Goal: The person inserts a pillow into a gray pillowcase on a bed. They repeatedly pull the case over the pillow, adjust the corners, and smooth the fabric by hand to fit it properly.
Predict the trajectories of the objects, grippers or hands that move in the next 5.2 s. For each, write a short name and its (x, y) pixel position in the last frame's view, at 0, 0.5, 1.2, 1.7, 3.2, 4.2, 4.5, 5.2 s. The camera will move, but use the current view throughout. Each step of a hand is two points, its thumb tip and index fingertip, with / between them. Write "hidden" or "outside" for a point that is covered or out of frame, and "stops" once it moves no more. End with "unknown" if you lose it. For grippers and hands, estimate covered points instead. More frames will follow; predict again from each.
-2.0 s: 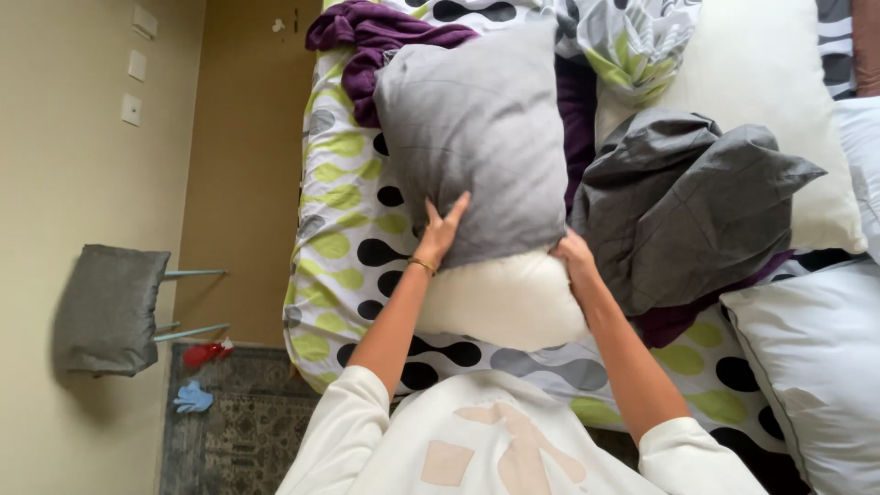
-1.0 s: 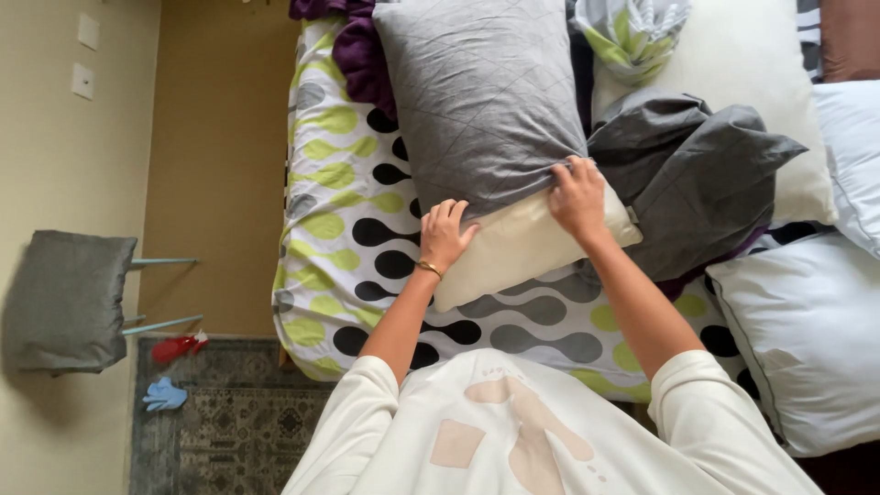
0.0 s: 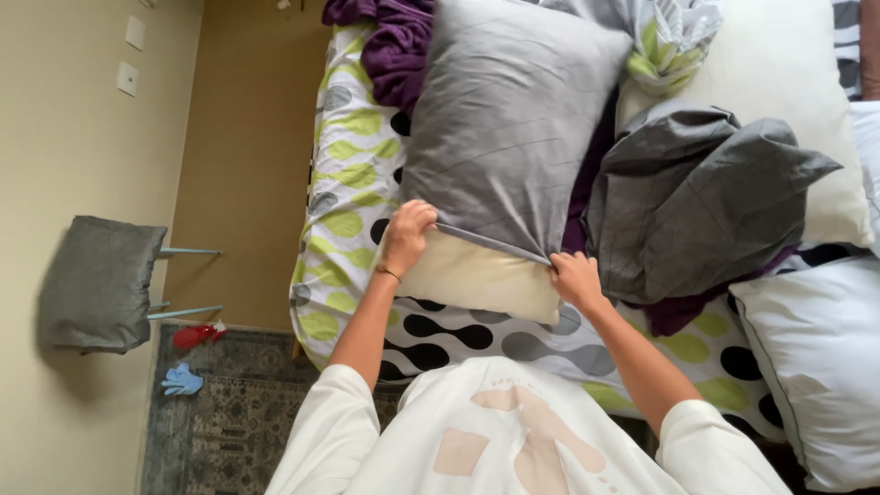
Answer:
gray diamond-stitched pillowcase: (503, 127) (515, 129) (502, 158) (512, 160) (503, 143) (502, 166) stops
cream pillow: (470, 276) (468, 287) (446, 311) (455, 307) (454, 291) (468, 297) (468, 300) (448, 292)
left hand: (433, 215)/(435, 218) (446, 237)/(452, 238) (445, 257)/(451, 259) (450, 237)/(455, 238) (429, 107)/(420, 111) (425, 79)/(422, 87) (429, 82)/(424, 92) (429, 94)/(424, 107)
right hand: (549, 264)/(552, 259) (514, 267)/(515, 266) (497, 318)/(497, 315) (492, 295)/(505, 298) (477, 275)/(483, 276) (449, 68)/(462, 50) (456, 75)/(462, 74) (433, 83)/(440, 56)

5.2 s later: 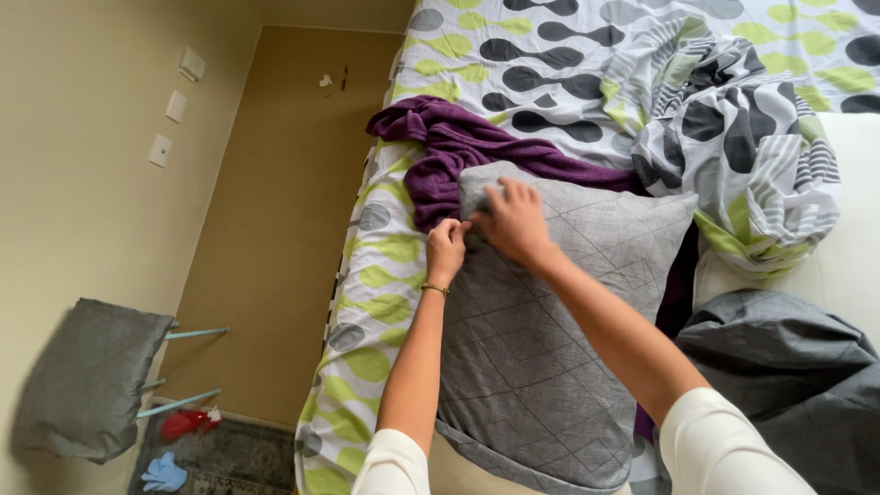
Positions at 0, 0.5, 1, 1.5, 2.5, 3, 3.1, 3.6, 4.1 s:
gray diamond-stitched pillowcase: (553, 323) (555, 323) (555, 302) (557, 314) (543, 305) (542, 318) (547, 328) (569, 299) (568, 310)
cream pillow: (474, 476) (468, 468) (480, 433) (485, 461) (482, 450) (497, 480) outside outside (518, 492)
left hand: (470, 223)/(462, 232) (495, 230)/(482, 229) (548, 229)/(525, 196) (539, 238)/(517, 210) (527, 241)/(504, 206) (521, 249)/(499, 219) (516, 270)/(496, 240) (499, 365)/(495, 332) (484, 437)/(485, 411)
right hand: (477, 217)/(488, 190) (488, 273)/(500, 233) (550, 232)/(590, 210) (553, 253)/(575, 221) (543, 226)/(560, 202) (550, 244)/(561, 216) (544, 285)/(552, 255) (551, 423)/(558, 377) (565, 473)/(566, 464)

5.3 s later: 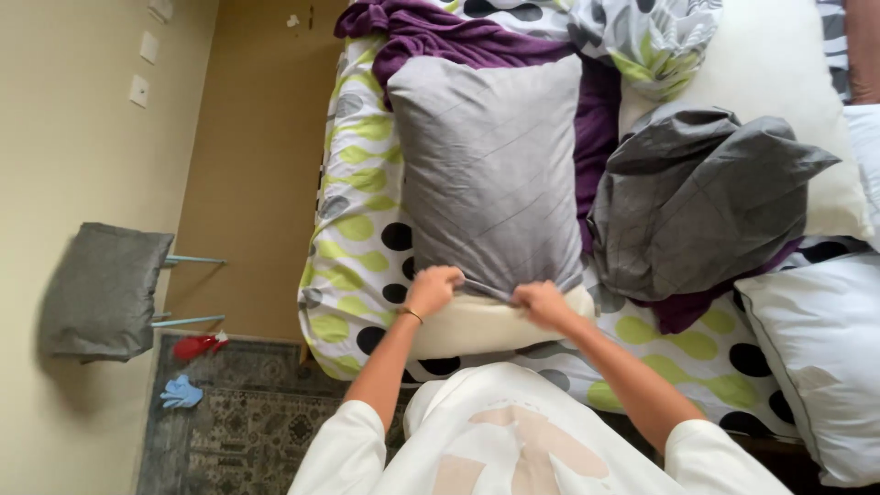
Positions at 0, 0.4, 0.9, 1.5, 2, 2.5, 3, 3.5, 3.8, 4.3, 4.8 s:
gray diamond-stitched pillowcase: (491, 176) (491, 182) (499, 191) (487, 184) (493, 190) (493, 189) (505, 181) (498, 185) (492, 187) (519, 192) (493, 184)
cream pillow: (484, 325) (494, 335) (493, 343) (490, 332) (499, 345) (497, 351) (489, 350) (496, 346) (502, 335) (507, 361) (505, 332)
left hand: (452, 289)/(467, 285) (466, 307)/(469, 306) (456, 315)/(463, 316) (464, 302)/(459, 304) (473, 306)/(469, 308) (466, 318)/(476, 314) (458, 332)/(474, 330) (465, 330)/(469, 333) (485, 311)/(481, 305) (500, 358)/(497, 357) (508, 280)/(484, 271)
right hand: (521, 302)/(514, 297) (516, 299)/(517, 300) (517, 326)/(523, 327) (510, 307)/(516, 294) (509, 324)/(520, 321) (503, 323)/(510, 324) (504, 325)/(506, 327) (512, 327)/(512, 322) (529, 312)/(530, 303) (541, 345)/(546, 337) (549, 303)/(553, 301)

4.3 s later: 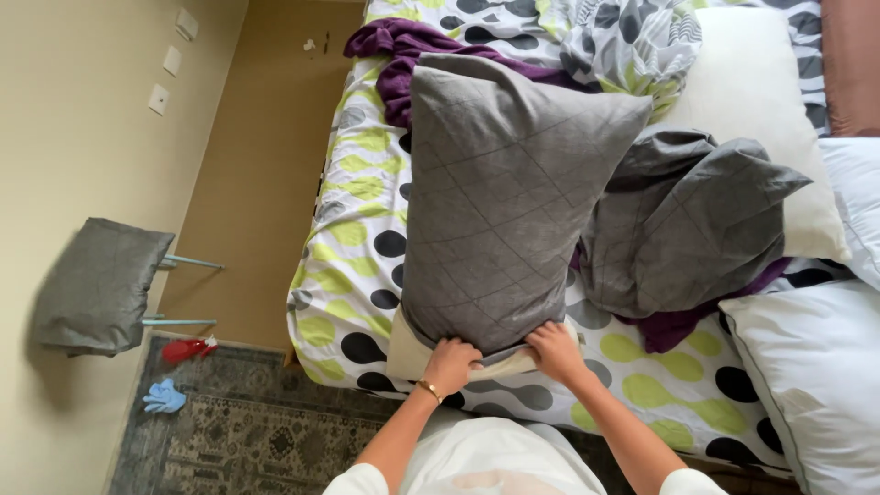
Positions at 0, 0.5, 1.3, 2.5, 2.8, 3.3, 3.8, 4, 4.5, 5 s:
gray diamond-stitched pillowcase: (506, 199) (481, 190) (401, 156) (496, 114) (492, 121) (495, 137) (484, 150) (470, 149) (460, 159) (460, 157)
cream pillow: (488, 366) (487, 335) (494, 290) (476, 269) (470, 266) (477, 291) (474, 297) (481, 290) (480, 295) (488, 288)
left hand: (482, 362)/(479, 361) (491, 282)/(469, 274) (415, 256)/(411, 250) (431, 237)/(437, 215) (436, 229)/(437, 218) (437, 238)/(439, 242) (426, 258)/(434, 259) (425, 286)/(437, 283) (420, 292)/(432, 291) (427, 284)/(429, 286)
right hand: (523, 351)/(528, 343) (532, 309)/(537, 308) (431, 311)/(441, 308) (462, 238)/(462, 240) (466, 238)/(467, 216) (480, 254)/(486, 258) (479, 274)/(475, 280) (483, 259)/(478, 263) (480, 270)/(475, 272) (503, 269)/(500, 261)

